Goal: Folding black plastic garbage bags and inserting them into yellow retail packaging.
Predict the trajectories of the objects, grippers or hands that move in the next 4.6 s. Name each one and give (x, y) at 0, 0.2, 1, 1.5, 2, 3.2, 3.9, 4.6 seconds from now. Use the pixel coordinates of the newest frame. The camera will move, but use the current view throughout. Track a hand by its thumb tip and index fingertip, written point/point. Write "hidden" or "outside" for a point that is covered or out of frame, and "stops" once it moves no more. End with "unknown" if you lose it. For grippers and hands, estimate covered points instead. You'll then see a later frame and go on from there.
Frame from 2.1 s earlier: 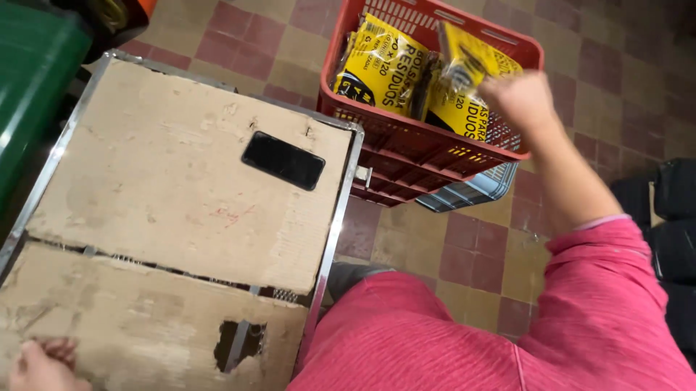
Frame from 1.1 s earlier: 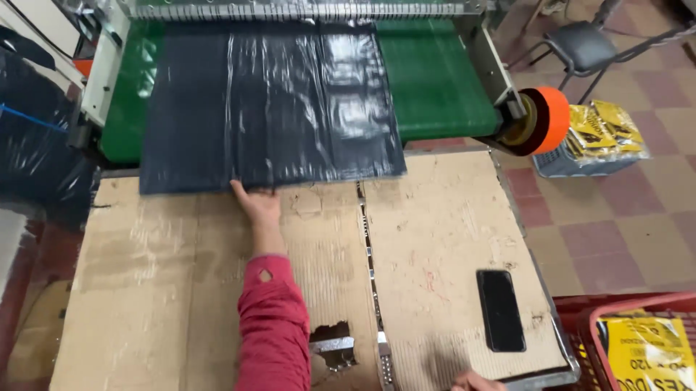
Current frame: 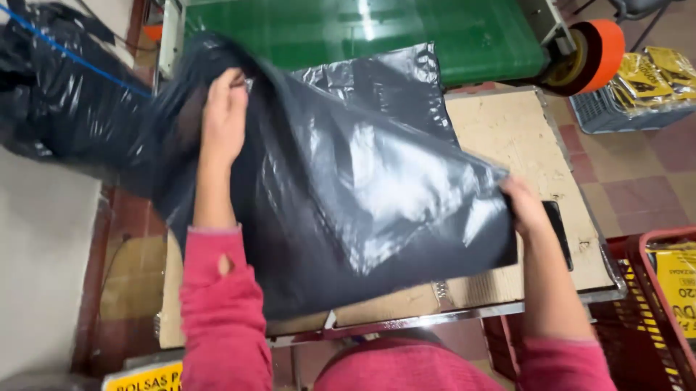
stack of black garbage bags: (337, 190) (347, 187) (345, 202) (358, 181) (367, 185) (361, 200) (362, 230) (435, 239)
left hand: (227, 99)/(230, 83) (243, 216)/(215, 211) (294, 247)/(273, 235) (369, 196)/(365, 174) (211, 173)/(256, 176) (297, 268)/(299, 248) (298, 308)/(296, 296) (367, 254)/(355, 253)
right hand: (502, 182)/(493, 183) (482, 207)/(485, 211) (466, 249)/(470, 239) (435, 116)/(450, 99) (475, 159)/(473, 154) (428, 239)/(434, 220) (361, 299)/(358, 261) (430, 313)/(428, 310)

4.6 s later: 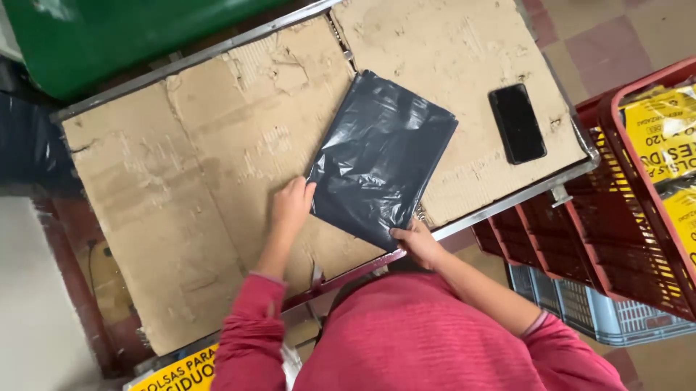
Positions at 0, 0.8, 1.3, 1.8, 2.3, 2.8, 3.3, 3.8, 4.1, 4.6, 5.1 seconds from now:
stack of black garbage bags: (381, 159) hidden hidden (409, 151) (408, 212) (367, 213) (335, 227) (310, 241) (327, 267) (377, 311) outside
yellow printed packaging sleeve: (185, 375) (185, 375) outside outside (126, 264) (212, 168) (216, 172) (209, 172) (266, 186) (365, 269) outside
left hand: (317, 186)/(306, 188) (250, 330)/(244, 328) (245, 355)/(245, 357) outside (208, 237)/(202, 241) (256, 227)/(251, 225) (236, 244)/(229, 247) (229, 257)/(220, 246) (271, 282)/(269, 267) (301, 375)/(309, 372) (322, 223)/(324, 207)

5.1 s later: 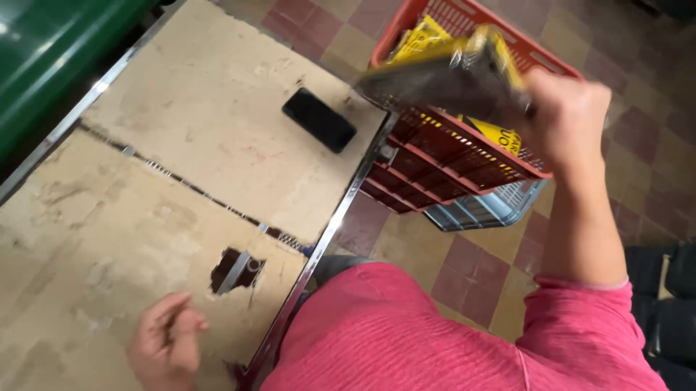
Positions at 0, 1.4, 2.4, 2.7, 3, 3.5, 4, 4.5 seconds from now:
stack of black garbage bags: hidden hidden outside outside outside outside (70, 327) (75, 330)
left hand: (189, 312)/(182, 297) outside/(11, 268) outside outside outside outside outside outside
right hand: (505, 106)/(523, 105) (217, 256)/(230, 252) (222, 255)/(236, 251) (220, 223)/(221, 213) (171, 191)/(161, 153) (267, 178)/(259, 177) (284, 192)/(287, 192) (277, 168)/(292, 168)

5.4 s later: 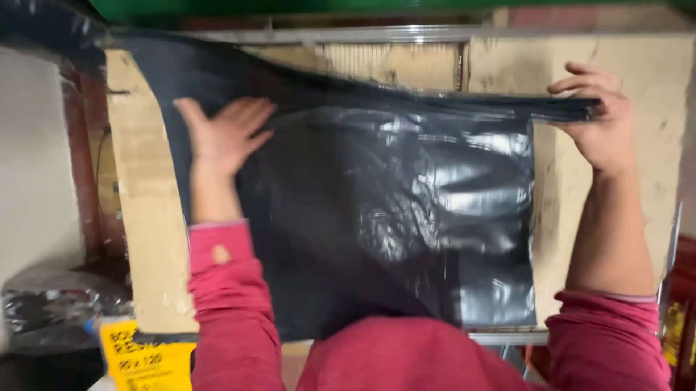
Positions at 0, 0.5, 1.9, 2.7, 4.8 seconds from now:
stack of black garbage bags: (364, 206) (362, 220) (360, 277) (390, 321) (453, 241)
yellow printed packaging sleeve: (147, 356) (147, 356) (147, 356) (147, 356) (169, 366)
left hand: (177, 100)/(252, 96) (195, 152)/(169, 129) (243, 268)/(198, 242) (338, 263)/(342, 278) (205, 360)/(203, 358)
right hand: (549, 118)/(553, 106) (579, 136)/(557, 130) (471, 255)/(510, 223) (379, 327)/(375, 314) (517, 264)/(515, 260)

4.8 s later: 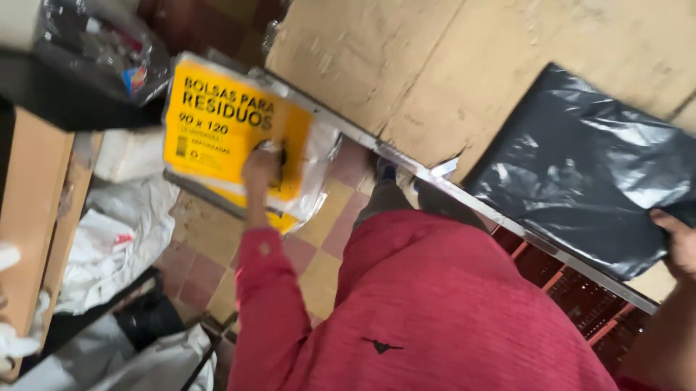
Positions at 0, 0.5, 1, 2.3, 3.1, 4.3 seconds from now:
stack of black garbage bags: (587, 174) (553, 203) (556, 228) (532, 211) (474, 127) (569, 231)
yellow printed packaging sleeve: (239, 136) outside outside outside outside (692, 215)
left hand: (266, 157)/(263, 154) (472, 38)/(471, 33) (507, 85)/(503, 81) (452, 112)/(473, 82) (417, 53)/(410, 54) (458, 149)/(464, 145)
right hand: (652, 212)/(644, 211) (603, 248)/(600, 243) (609, 276)/(621, 257) (594, 242)/(596, 221) (569, 72)/(567, 67) (692, 307)/outside

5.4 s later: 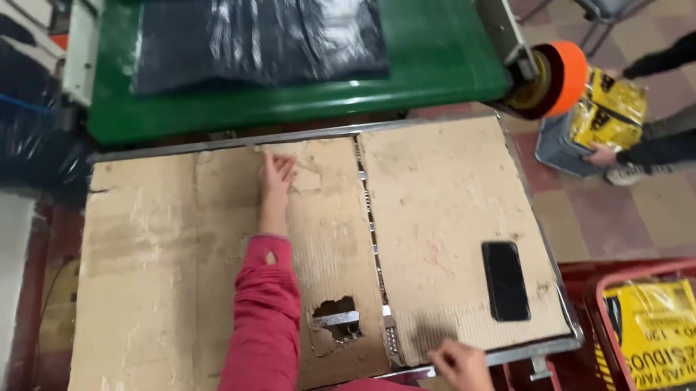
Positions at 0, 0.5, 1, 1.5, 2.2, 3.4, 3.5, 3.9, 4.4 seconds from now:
stack of black garbage bags: (259, 43) (242, 140) (217, 326) (263, 216) (258, 246) (278, 198) (280, 190) (292, 225) (301, 233)
left hand: (266, 152)/(279, 158) (189, 263)/(197, 242) outside/(52, 379) (135, 315)/(106, 316) (145, 378)/(136, 382) (244, 157)/(242, 153) (198, 144)/(214, 150) (126, 190)/(161, 193) (172, 184)/(174, 178)
right hand: (436, 352)/(445, 356) (407, 262)/(422, 238) (437, 369)/(432, 366) (424, 250)/(428, 250) (438, 305)/(447, 307) (366, 113)/(374, 108) (372, 108)/(373, 104) (410, 186)/(410, 179) (382, 162)/(383, 150)

